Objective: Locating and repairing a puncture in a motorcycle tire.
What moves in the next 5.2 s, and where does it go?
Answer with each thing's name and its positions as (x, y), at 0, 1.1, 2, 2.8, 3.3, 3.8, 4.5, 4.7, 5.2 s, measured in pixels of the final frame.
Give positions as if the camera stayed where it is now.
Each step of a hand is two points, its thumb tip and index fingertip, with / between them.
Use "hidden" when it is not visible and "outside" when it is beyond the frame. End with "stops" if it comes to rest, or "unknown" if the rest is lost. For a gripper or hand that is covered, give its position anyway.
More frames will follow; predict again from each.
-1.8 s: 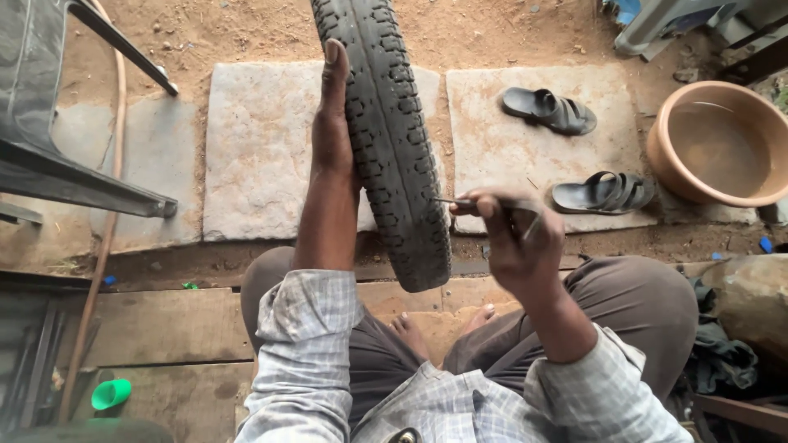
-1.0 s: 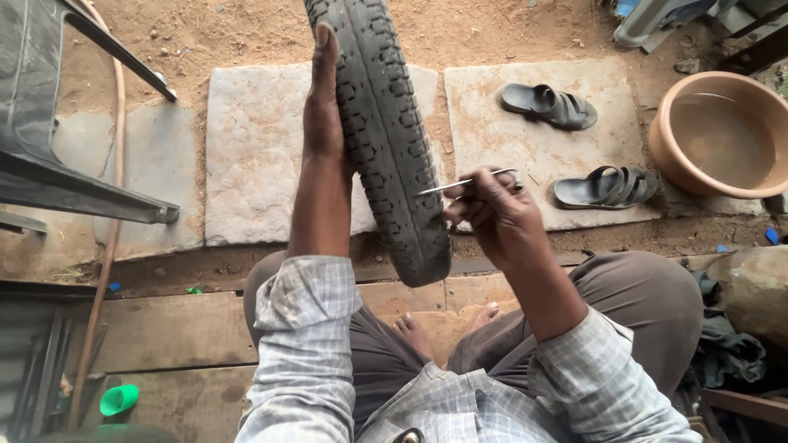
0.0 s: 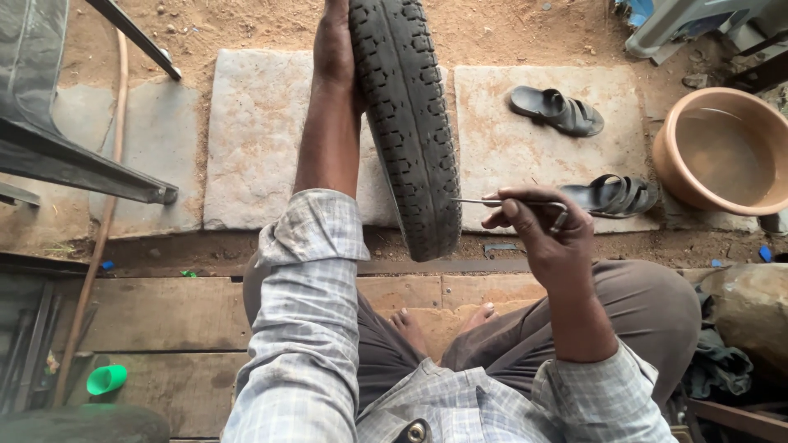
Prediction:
black motorcycle tire: (406, 111) (409, 88) (415, 102) (423, 122) (419, 122) (413, 113) (416, 111) stops
thin pointed metal tool: (500, 203) (492, 192) (528, 182) (522, 174) (527, 190) (488, 228) (492, 214) (490, 211) (484, 209)
left hand: outside (352, 128)/(392, 123) (389, 135)/(422, 126) (366, 65)/(419, 71) (361, 60)/(411, 65) (348, 24)/(392, 26) (351, 17)/(400, 20) (350, 7)/(399, 16) (347, 34)/(420, 44)
right hand: (511, 206)/(505, 195) (498, 203)/(502, 190) (530, 179)/(523, 171) (536, 177)/(524, 167) (549, 194)/(530, 183) (505, 237)/(490, 228) (512, 224)/(498, 214) (504, 223)/(493, 207) (494, 222)/(486, 209)

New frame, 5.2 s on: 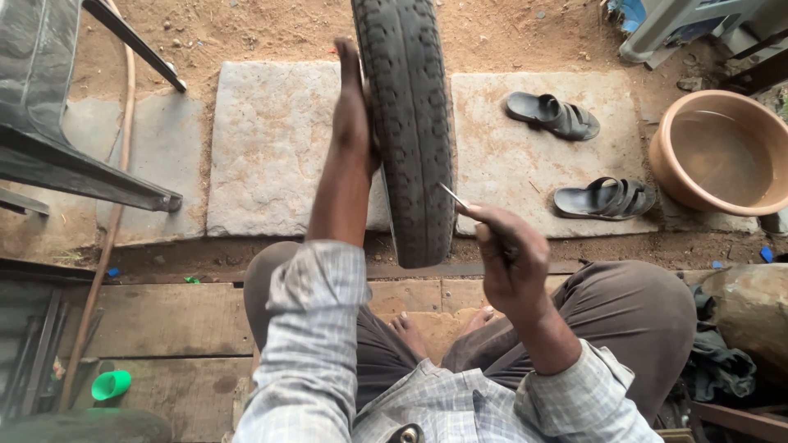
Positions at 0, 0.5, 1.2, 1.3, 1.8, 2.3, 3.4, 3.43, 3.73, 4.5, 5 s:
thin pointed metal tool: (474, 214) (494, 198) (498, 212) (492, 228) (487, 242) (484, 235) (473, 242) (473, 242) (465, 242) (467, 225) (471, 223)
left hand: (340, 51)/(411, 58) (388, 116)/(414, 113) (377, 63)/(411, 69) (377, 58)/(410, 63) (369, 41)/(408, 48) (368, 40)/(405, 48) (368, 43)/(381, 35) (368, 43)/(383, 36) (353, 41)/(389, 36) (359, 99)/(404, 92) (357, 103)/(406, 96)
right hand: (484, 227)/(476, 214) (508, 215)/(497, 192) (530, 224)/(509, 204) (521, 238)/(500, 223) (498, 245)/(483, 238) (500, 242)/(485, 233) (483, 248)/(471, 237) (482, 249)/(470, 239) (467, 246)/(458, 235) (479, 242)/(465, 218) (482, 238)/(468, 215)

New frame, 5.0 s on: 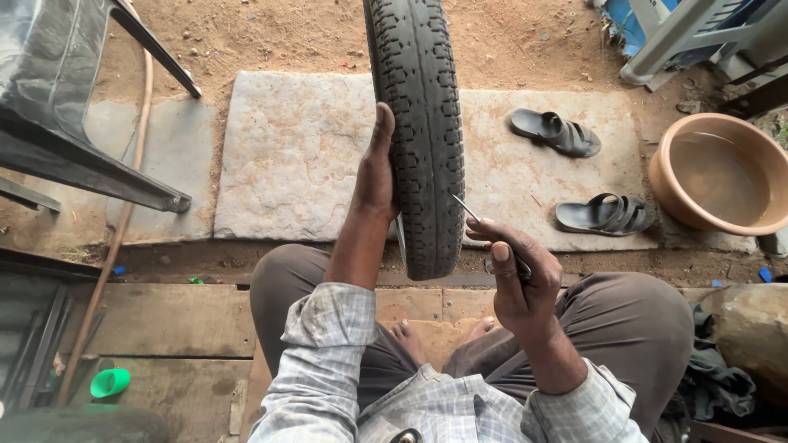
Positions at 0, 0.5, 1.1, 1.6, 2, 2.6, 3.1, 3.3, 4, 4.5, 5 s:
black motorcycle tire: (425, 128) (429, 151) (428, 145) (429, 147) (430, 145) (430, 147) (406, 124) (420, 120) (412, 125) (431, 144) (420, 153)
thin pointed metal tool: (486, 229) (518, 224) (476, 243) (458, 229) (455, 234) (456, 228) (477, 238) (486, 236) (523, 201) (528, 194) (530, 207)
left hand: (380, 109)/(425, 104) (376, 56)/(424, 53) (366, 46)/(373, 26) (365, 43)/(387, 26) (366, 44)/(384, 28) (367, 45)/(383, 29) (355, 33)/(369, 27) (364, 14)/(398, 31) (365, 138)/(414, 132) (367, 92)/(388, 79) (354, 59)/(399, 61)
right hand: (497, 244)/(483, 221) (542, 248)/(524, 220) (491, 260)/(477, 238) (467, 254)/(458, 226) (460, 256)/(449, 229) (466, 248)/(453, 223) (481, 250)/(469, 228) (487, 247)/(479, 229) (530, 215)/(515, 196) (544, 201)/(525, 193) (552, 217)/(536, 199)

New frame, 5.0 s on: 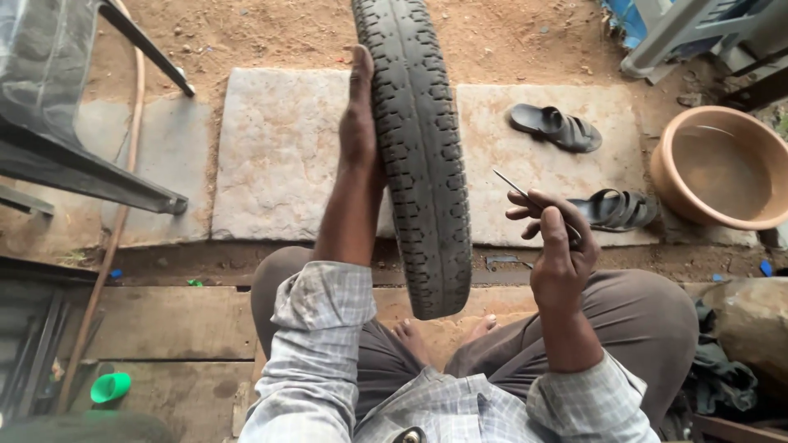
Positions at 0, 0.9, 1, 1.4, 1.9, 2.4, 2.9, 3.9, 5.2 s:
black motorcycle tire: (420, 148) (431, 152) (434, 152) (435, 153) (454, 150) (467, 147) (466, 147) (463, 143) (436, 137)
thin pointed metal tool: (532, 201) (473, 243) (465, 240) (457, 231) (512, 219) (550, 213) (547, 219) (556, 222) (548, 213)
left hand: (354, 52)/(398, 54) (366, 58)/(405, 56) (366, 57)/(400, 55) (368, 66)/(391, 50) (416, 65)/(435, 55) (447, 64)/(468, 55) (448, 67)/(468, 59) (429, 61)/(445, 54) (388, 104)/(424, 95)
right hand: (554, 210)/(537, 193) (500, 256)/(478, 240) (486, 254)/(468, 235) (474, 245)/(459, 226) (550, 209)/(521, 207) (581, 216)/(556, 205) (582, 218)/(555, 210) (591, 224)/(559, 213) (581, 228)/(555, 206)

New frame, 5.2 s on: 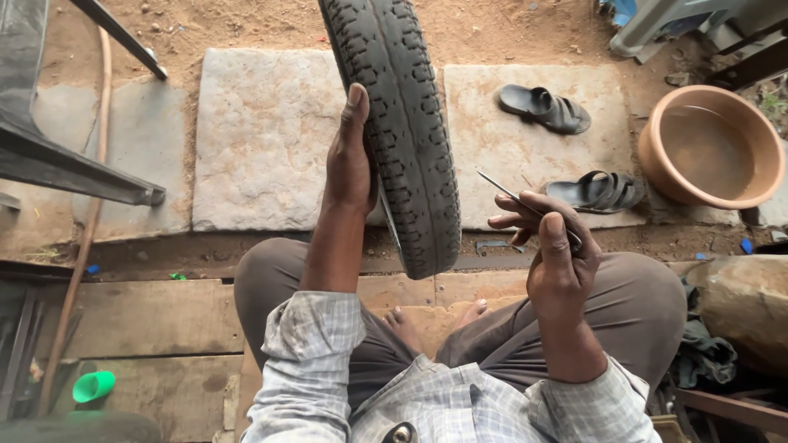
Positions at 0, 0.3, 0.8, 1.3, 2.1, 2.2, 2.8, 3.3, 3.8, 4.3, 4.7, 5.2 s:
black motorcycle tire: (406, 126) (396, 124) (394, 122) (397, 122) (384, 119) (386, 123) (389, 118) (394, 119) (392, 120) (382, 114) stops
thin pointed metal tool: (522, 203) (491, 222) (469, 200) (468, 190) (448, 192) (440, 196) (447, 190) (449, 192) (464, 200) (457, 207) (473, 202) (477, 206)
left hand: (352, 92)/(393, 81) (339, 81)/(382, 67) (335, 83)/(377, 69) (340, 88)/(377, 77) (329, 85)/(373, 70) (332, 85)/(376, 71) (333, 81)/(378, 68) (338, 90)/(365, 74) (334, 90)/(365, 69) (330, 100)/(373, 87) (333, 121)/(374, 107) (334, 97)/(379, 84)
right hand: (554, 218)/(529, 195) (525, 232)/(495, 218) (485, 218)/(470, 191) (479, 199)/(461, 178) (451, 191)/(442, 174) (438, 208)/(426, 193) (454, 221)/(441, 192) (454, 208)/(444, 189) (474, 205)/(455, 196) (458, 225)/(449, 202) (490, 220)/(474, 199) (491, 219)/(473, 200)

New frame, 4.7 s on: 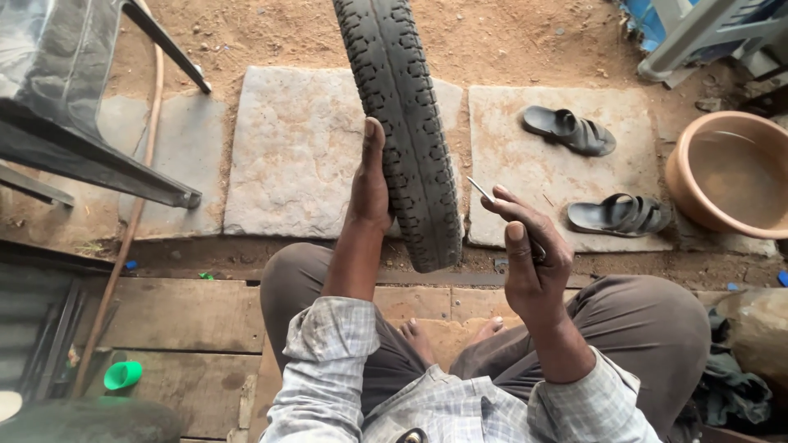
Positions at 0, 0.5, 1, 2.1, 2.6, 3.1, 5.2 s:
black motorcycle tire: (406, 123) (412, 124) (445, 154) (436, 139) (434, 137) (431, 140) (454, 132)
thin pointed metal tool: (499, 206) (502, 210) (523, 210) (504, 233) (498, 222) (517, 248) hidden
left hand: (370, 125)/(408, 114) (373, 102)/(414, 92) (396, 63)/(436, 72) (381, 84)/(450, 93) (385, 95)/(441, 92) (383, 84)/(438, 84) (414, 73)/(454, 81)
right hand: (514, 223)/(499, 203) (515, 223)/(499, 204) (547, 230)/(526, 206) (522, 243)/(507, 230) (515, 233)/(498, 217) (530, 243)/(508, 239) (731, 381)/(693, 369)

